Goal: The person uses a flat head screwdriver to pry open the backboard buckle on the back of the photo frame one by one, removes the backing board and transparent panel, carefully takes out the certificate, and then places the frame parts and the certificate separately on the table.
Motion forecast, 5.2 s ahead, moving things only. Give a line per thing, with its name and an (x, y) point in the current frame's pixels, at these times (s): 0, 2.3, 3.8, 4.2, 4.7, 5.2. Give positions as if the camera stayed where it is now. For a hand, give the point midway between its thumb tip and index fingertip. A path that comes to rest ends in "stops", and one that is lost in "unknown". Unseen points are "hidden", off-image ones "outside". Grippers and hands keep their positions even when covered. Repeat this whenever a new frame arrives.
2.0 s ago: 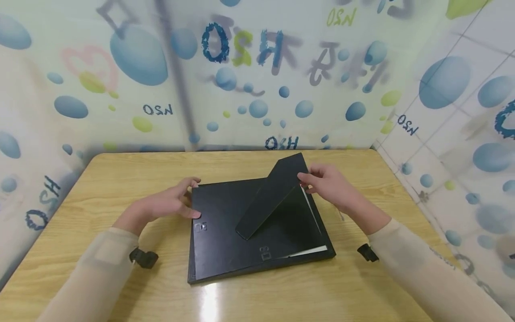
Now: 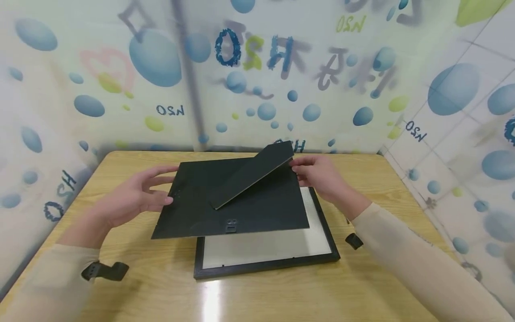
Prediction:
black backing board with stand: (233, 197) (143, 192) (155, 180) stops
black photo frame: (264, 233) (264, 233) (264, 233) (266, 226) (265, 221) (266, 219)
pink-bordered paper certificate: (266, 243) (266, 243) (266, 243) (267, 226) (266, 221) (267, 220)
left hand: (170, 182) (88, 195) (149, 186) (200, 215) (202, 215) (203, 212)
right hand: (286, 167) (197, 190) (303, 189) (305, 205) (308, 212) (310, 209)

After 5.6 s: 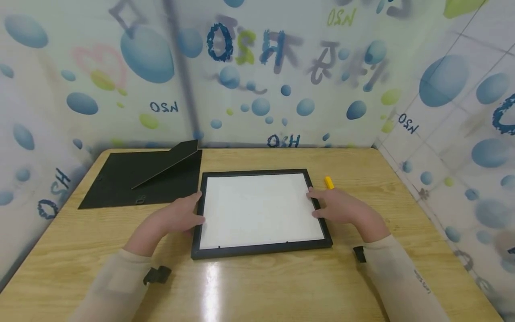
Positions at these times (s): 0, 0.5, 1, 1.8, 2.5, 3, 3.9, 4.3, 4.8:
left hand: (198, 206) (200, 206) (206, 210) (207, 207) (204, 206) (208, 207) (214, 221) stops
right hand: (304, 204) (304, 206) (304, 206) (301, 210) (302, 210) (302, 207) (295, 204) (303, 183) (300, 181)

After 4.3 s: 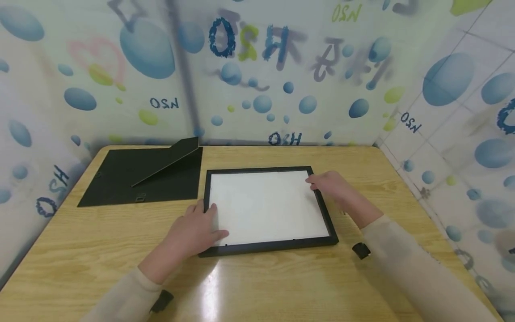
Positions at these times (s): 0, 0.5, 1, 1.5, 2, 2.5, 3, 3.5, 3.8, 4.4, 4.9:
pink-bordered paper certificate: (265, 207) (265, 207) (265, 207) (265, 207) (265, 207) (259, 199) (257, 193) (273, 180) (276, 163) (285, 148) (293, 132)
transparent panel: hidden hidden hidden hidden hidden (286, 209) (286, 209) (286, 209) (286, 209) (286, 209) (269, 207)
left hand: (216, 221) (216, 220) (216, 221) (216, 220) (217, 220) (217, 220) (231, 231) (223, 201) (201, 167) (197, 147) (200, 209)
right hand: (305, 182) (303, 179) (303, 188) (299, 190) (303, 184) (302, 181) (295, 179) (307, 168) (317, 163) (329, 152) (333, 146)

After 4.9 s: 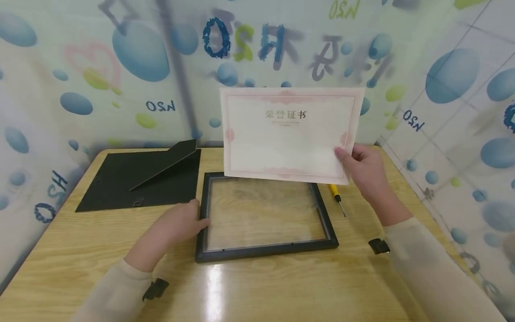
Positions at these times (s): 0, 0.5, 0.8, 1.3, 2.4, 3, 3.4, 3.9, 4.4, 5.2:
black photo frame: (264, 213) (261, 224) (258, 235) (256, 252) (256, 247) (256, 244) (254, 244) (253, 241) (256, 244) (259, 245)
pink-bordered paper certificate: (290, 134) (285, 139) (278, 148) (263, 171) (257, 176) stops
transparent panel: (264, 213) (261, 225) (259, 236) (256, 254) (255, 251) (255, 247) (254, 249) (252, 246) (255, 248) (259, 249)
left hand: (198, 213) (194, 225) (189, 236) (184, 256) (185, 241) (188, 226) (187, 223) (188, 223) (189, 225) (192, 228)
right hand: (332, 147) (323, 149) (311, 153) (297, 170) (309, 215) (309, 214) (261, 246) (236, 277) (246, 273) (249, 281)

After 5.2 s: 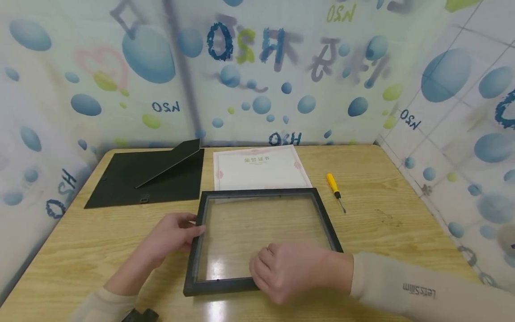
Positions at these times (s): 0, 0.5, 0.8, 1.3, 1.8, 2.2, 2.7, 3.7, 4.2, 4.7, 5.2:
black photo frame: (262, 238) (260, 236) (259, 236) (262, 243) (275, 254) (264, 241) (260, 237) stops
transparent panel: (262, 237) (259, 239) (260, 237) (264, 237) (272, 242) (273, 238) (266, 204) (282, 162) (282, 159) (283, 155) (297, 140)
yellow-handled screwdriver: (336, 191) (336, 191) (336, 191) (336, 191) (336, 191) (336, 191) (336, 191) (336, 191) (336, 188) (331, 212) (332, 213)
left hand: (197, 223) (195, 225) (195, 225) (196, 230) (205, 236) (196, 222) (211, 192) (215, 150) (218, 142) (222, 140) (236, 130)
right hand: (251, 271) (255, 296) (267, 285) (307, 197) (308, 193) (314, 192) (314, 166) (344, 117) (332, 193) (327, 213) (329, 175)

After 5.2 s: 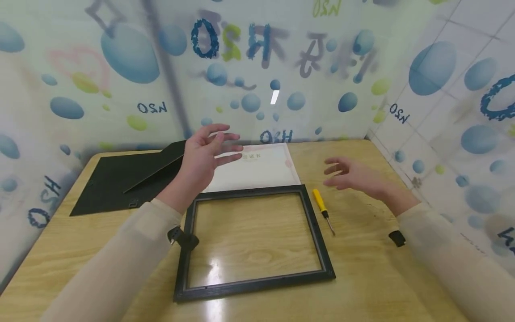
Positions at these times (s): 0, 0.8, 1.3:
transparent panel: (286, 139) (336, 158) (339, 162)
left hand: (224, 130) (288, 134) (289, 146)
right hand: (320, 173) (377, 144) (378, 154)

